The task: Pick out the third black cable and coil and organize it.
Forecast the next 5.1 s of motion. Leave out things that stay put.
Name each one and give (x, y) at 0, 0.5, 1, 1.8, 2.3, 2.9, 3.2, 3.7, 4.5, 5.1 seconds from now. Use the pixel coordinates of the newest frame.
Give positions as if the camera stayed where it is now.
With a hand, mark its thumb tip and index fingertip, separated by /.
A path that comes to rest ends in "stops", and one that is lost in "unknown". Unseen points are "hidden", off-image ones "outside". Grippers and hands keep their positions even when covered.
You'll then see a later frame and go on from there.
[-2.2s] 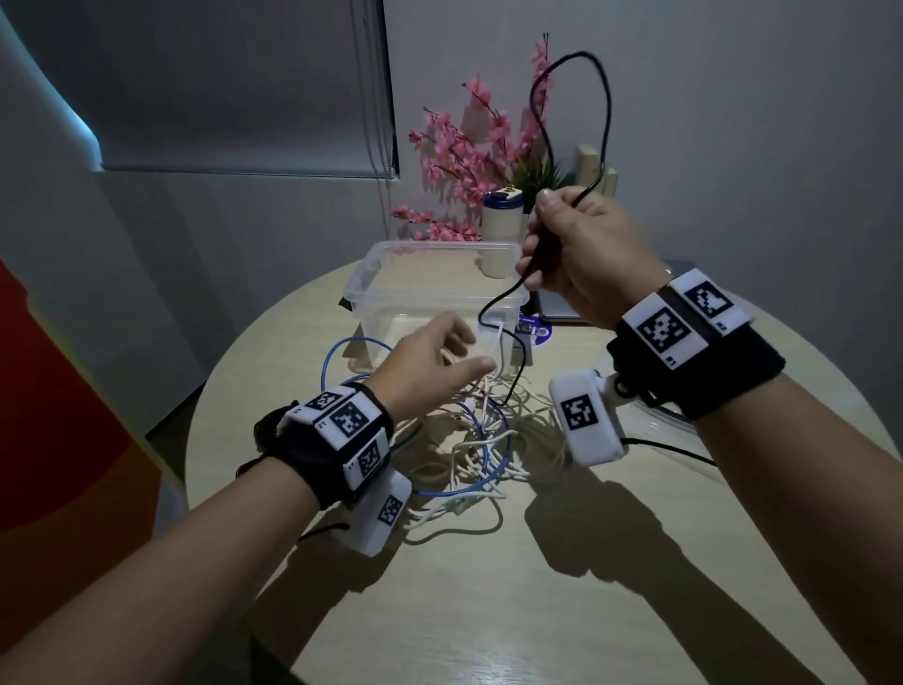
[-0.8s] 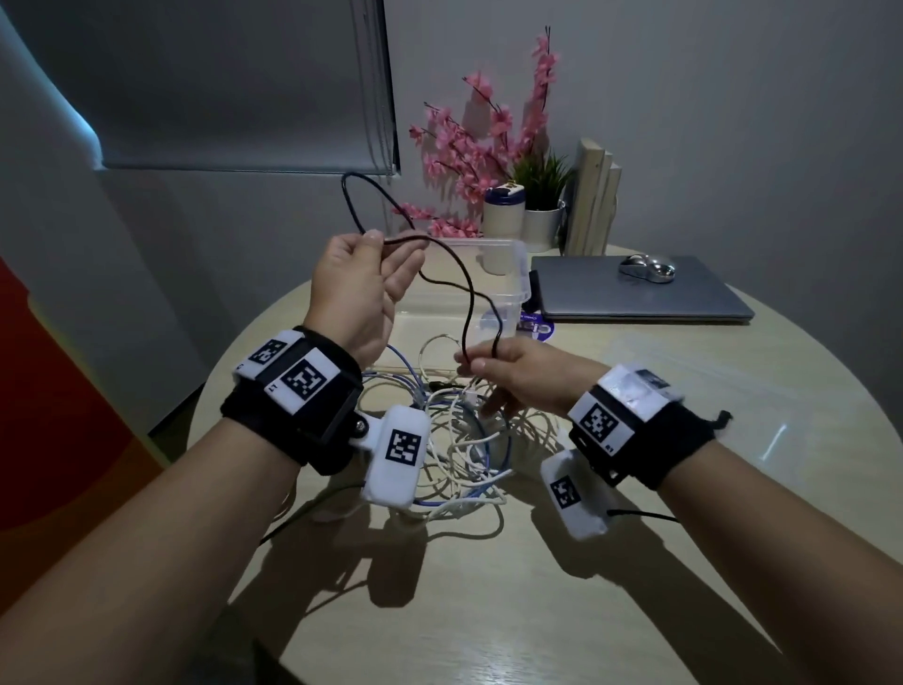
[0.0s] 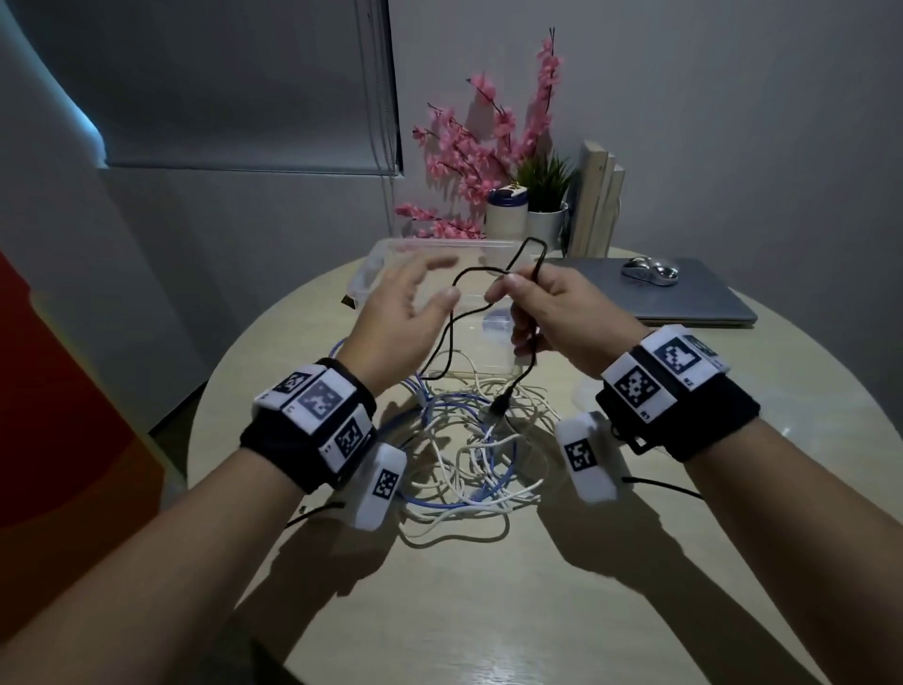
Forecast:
black USB cable: (487, 294) (469, 342) (455, 345) (484, 341) (503, 356) (501, 339) (533, 385) (447, 288) (498, 340) (479, 324)
left hand: (454, 287)/(460, 259) (453, 303)/(460, 262) (467, 362)/(475, 359) (461, 282)/(462, 293) (507, 412)/(502, 416) (502, 377)/(508, 393) (495, 495)/(503, 500) (426, 269)/(437, 287) (464, 403)/(483, 408) (457, 304)/(460, 311)
right hand: (507, 276)/(488, 302) (467, 322)/(452, 358) (508, 268)/(509, 316) (485, 288)/(484, 338) (519, 253)/(497, 263) (539, 268)/(523, 284) (527, 260)/(516, 271) (507, 307)/(502, 337) (539, 246)/(514, 256) (482, 303)/(489, 344)

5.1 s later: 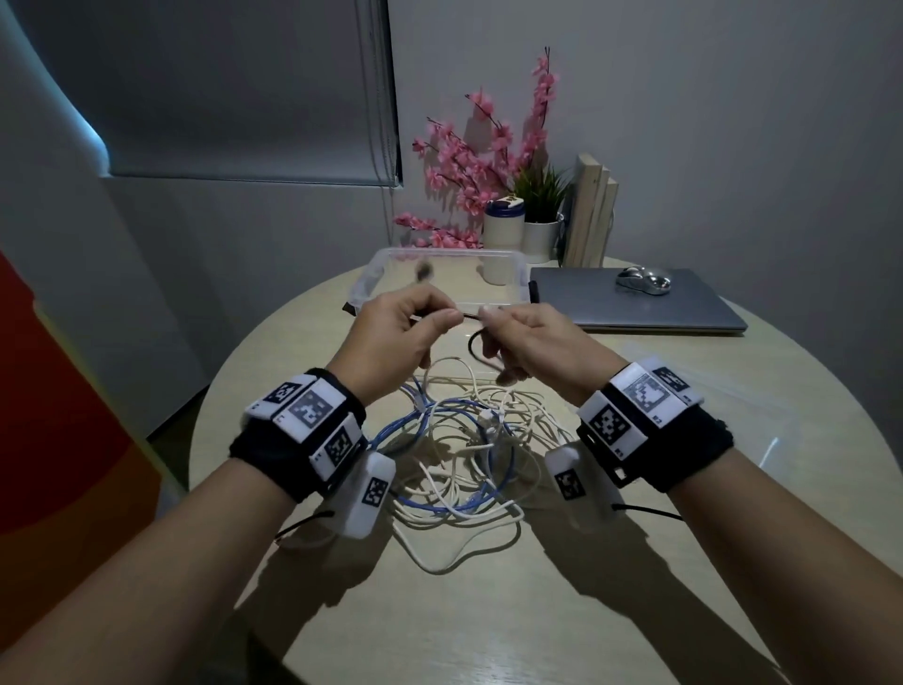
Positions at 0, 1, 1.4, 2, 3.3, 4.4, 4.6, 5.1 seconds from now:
black USB cable: (477, 331) (477, 332) (499, 320) (483, 333) (487, 325) (476, 336) (480, 338) (479, 345)
left hand: (455, 311)/(458, 318) (468, 293)/(460, 339) (453, 332)/(459, 342) (433, 309)/(437, 309) (483, 363)/(470, 365) (462, 338)/(476, 348) (473, 343)/(475, 352) (484, 352)/(473, 365)
right hand: (479, 310)/(487, 349) (480, 309)/(474, 332) (510, 282)/(504, 299) (494, 302)/(483, 321) (508, 292)/(497, 300) (487, 315)/(474, 319) (491, 315)/(481, 323) (489, 320)/(487, 334)

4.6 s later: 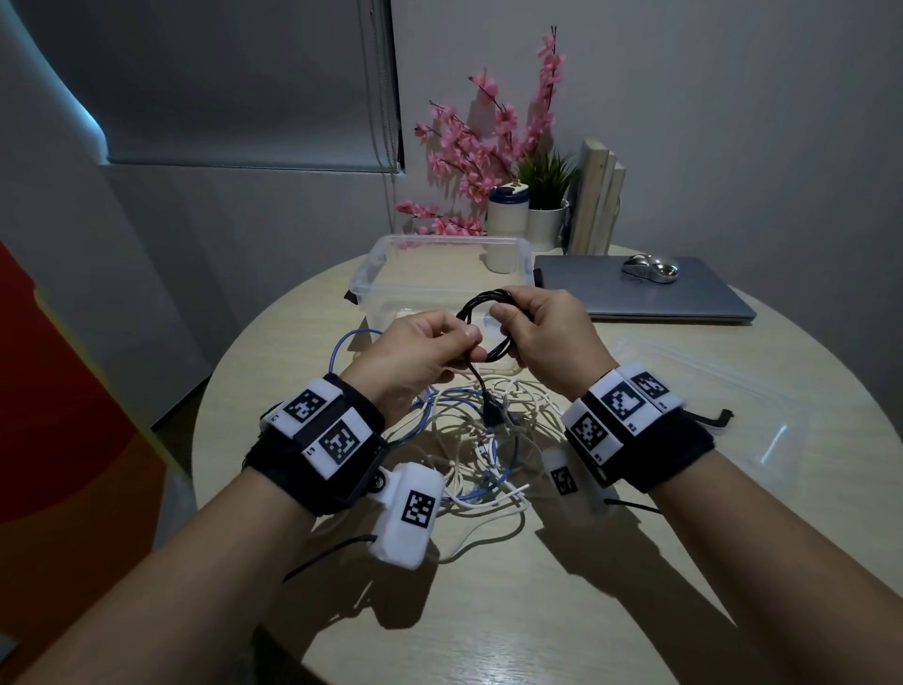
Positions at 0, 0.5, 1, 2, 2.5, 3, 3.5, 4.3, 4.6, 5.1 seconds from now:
black USB cable: (484, 326) (483, 333) (486, 328) (483, 326) (471, 330) (486, 310) (462, 317) (487, 321) (484, 321) (482, 302)
left hand: (477, 331)/(479, 340) (488, 340)/(477, 354) (460, 319)/(460, 333) (433, 340)/(429, 345) (427, 309)/(424, 306) (457, 323)/(466, 321) (440, 308)/(454, 320) (455, 357)/(459, 354) (458, 367)/(450, 360) (448, 330)/(458, 323)
right hand: (495, 303)/(486, 311) (493, 307)/(491, 322) (504, 300)/(490, 314) (497, 300)/(485, 301) (486, 315)/(478, 316) (508, 291)/(500, 292) (480, 319)/(474, 314) (505, 300)/(501, 298) (503, 304)/(499, 307) (502, 299)/(494, 303)

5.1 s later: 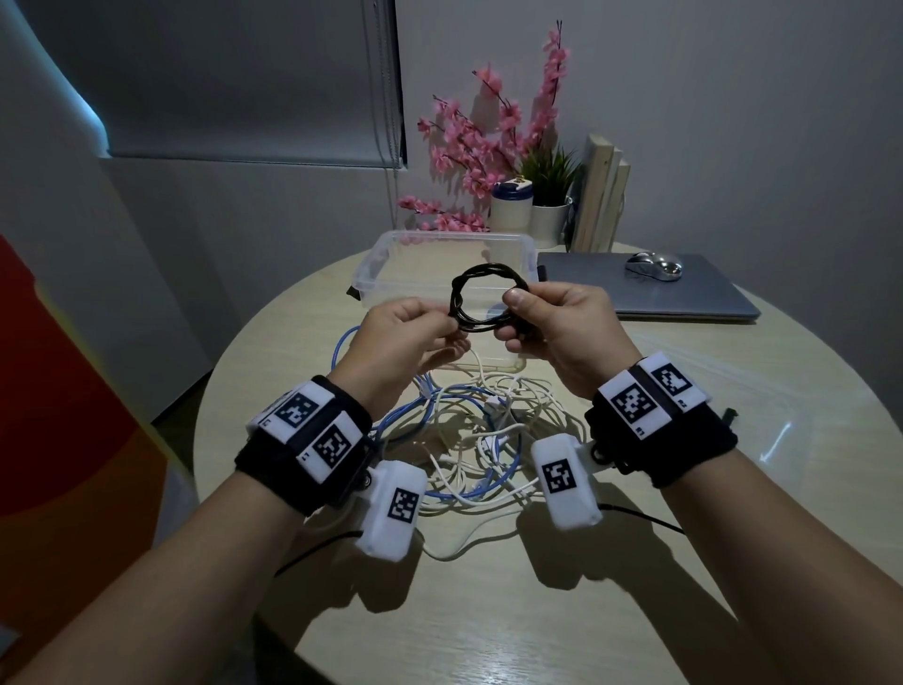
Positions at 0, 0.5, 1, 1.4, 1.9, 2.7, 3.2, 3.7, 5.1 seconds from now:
black USB cable: (487, 298) (482, 302) (475, 302) (478, 304) (477, 296) (472, 297) (459, 295) (460, 306) (468, 310)
left hand: (452, 326)/(462, 319) (464, 337)/(464, 320) (453, 321)/(463, 315) (460, 327)/(465, 319) (452, 315)/(452, 312) (469, 319)/(462, 304) (450, 301)/(440, 264) (455, 315)/(445, 266) (465, 313)/(448, 285)
right hand: (507, 296)/(499, 299) (501, 300)/(495, 308) (495, 302)/(493, 315) (497, 302)/(492, 312) (495, 294)/(499, 306) (486, 307)/(492, 316) (499, 309)/(488, 318) (495, 319)/(489, 323) (492, 309)/(500, 301)

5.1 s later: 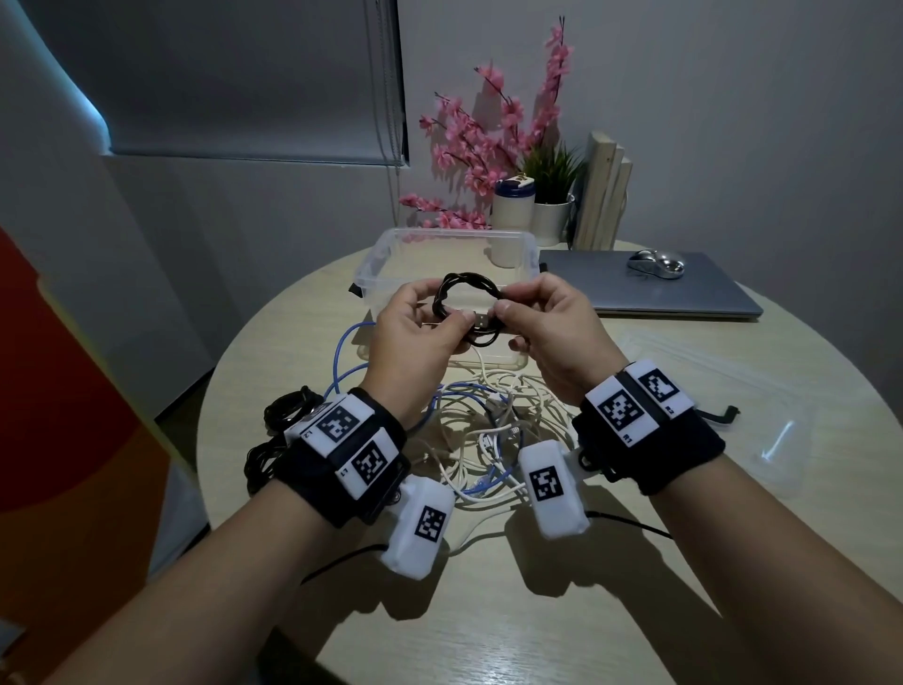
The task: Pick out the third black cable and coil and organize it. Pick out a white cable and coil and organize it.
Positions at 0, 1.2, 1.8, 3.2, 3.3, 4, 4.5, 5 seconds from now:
black USB cable: (470, 306) (462, 325) (347, 390) (342, 495) stops
white cable: hidden hidden hidden (420, 294) (423, 290) (443, 271) (425, 285) (429, 278)
tangle of white and blue cables: (474, 435) (474, 435) (405, 447) (414, 430) (424, 426) (468, 410) (470, 401) (474, 413)
left hand: (467, 310)/(450, 282) (438, 303)/(454, 311) (329, 365)/(340, 364) (338, 454)/(349, 456) (355, 404)/(359, 411) (428, 305)/(428, 310) (407, 240)/(411, 247) (447, 241)/(451, 237)
right hand: (494, 306)/(502, 297) (480, 319)/(491, 302) (391, 403)/(401, 386) (420, 268)/(412, 281) (429, 261)/(422, 274) (481, 289)/(483, 285) (511, 359)/(514, 350) (479, 341)/(474, 342)

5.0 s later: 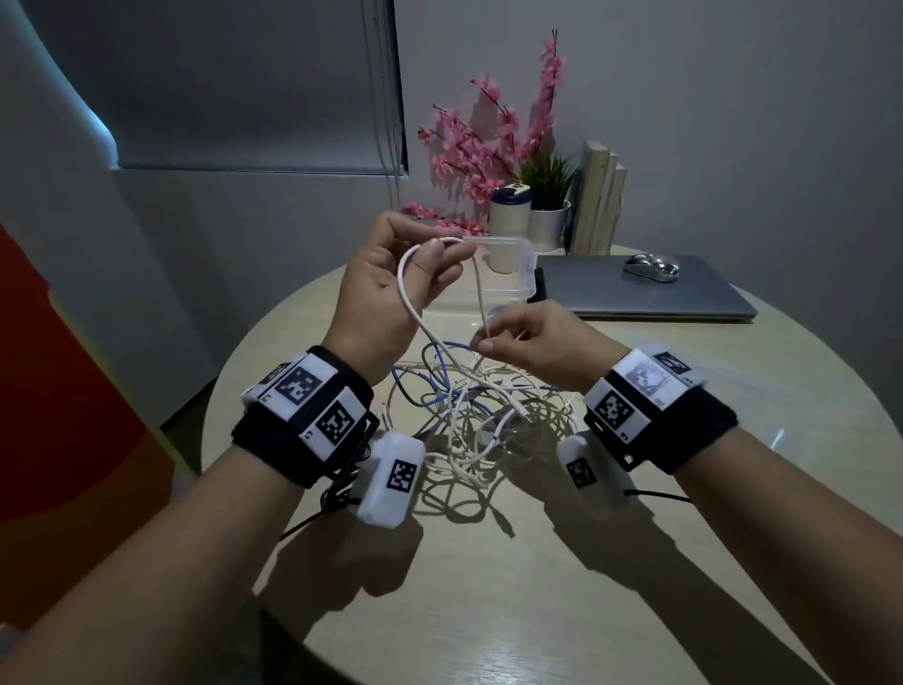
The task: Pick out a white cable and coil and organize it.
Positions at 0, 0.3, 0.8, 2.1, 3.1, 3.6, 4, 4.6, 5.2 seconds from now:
white cable: (423, 282) (462, 279) (465, 288) (440, 288) (475, 302) (472, 297) (470, 307) (470, 297) (477, 304)
tangle of white and blue cables: (466, 410) (477, 395) (492, 391) (477, 391) (482, 398) (484, 400) (479, 403) stops
left hand: (440, 246)/(443, 243) (436, 314)/(474, 284) (489, 311)/(468, 295) (429, 270)/(436, 275) (439, 313)/(430, 356) (476, 317)/(465, 293) (465, 320)/(467, 318) (458, 311)/(465, 323) (472, 314)/(479, 323)
right hand: (474, 343)/(469, 345) (522, 287)/(522, 304) (506, 285)/(484, 266) (508, 293)/(504, 309) (562, 256)/(543, 271) (534, 260)/(520, 273) (534, 296)/(516, 287) (525, 285)/(525, 281) (517, 315)/(514, 290)

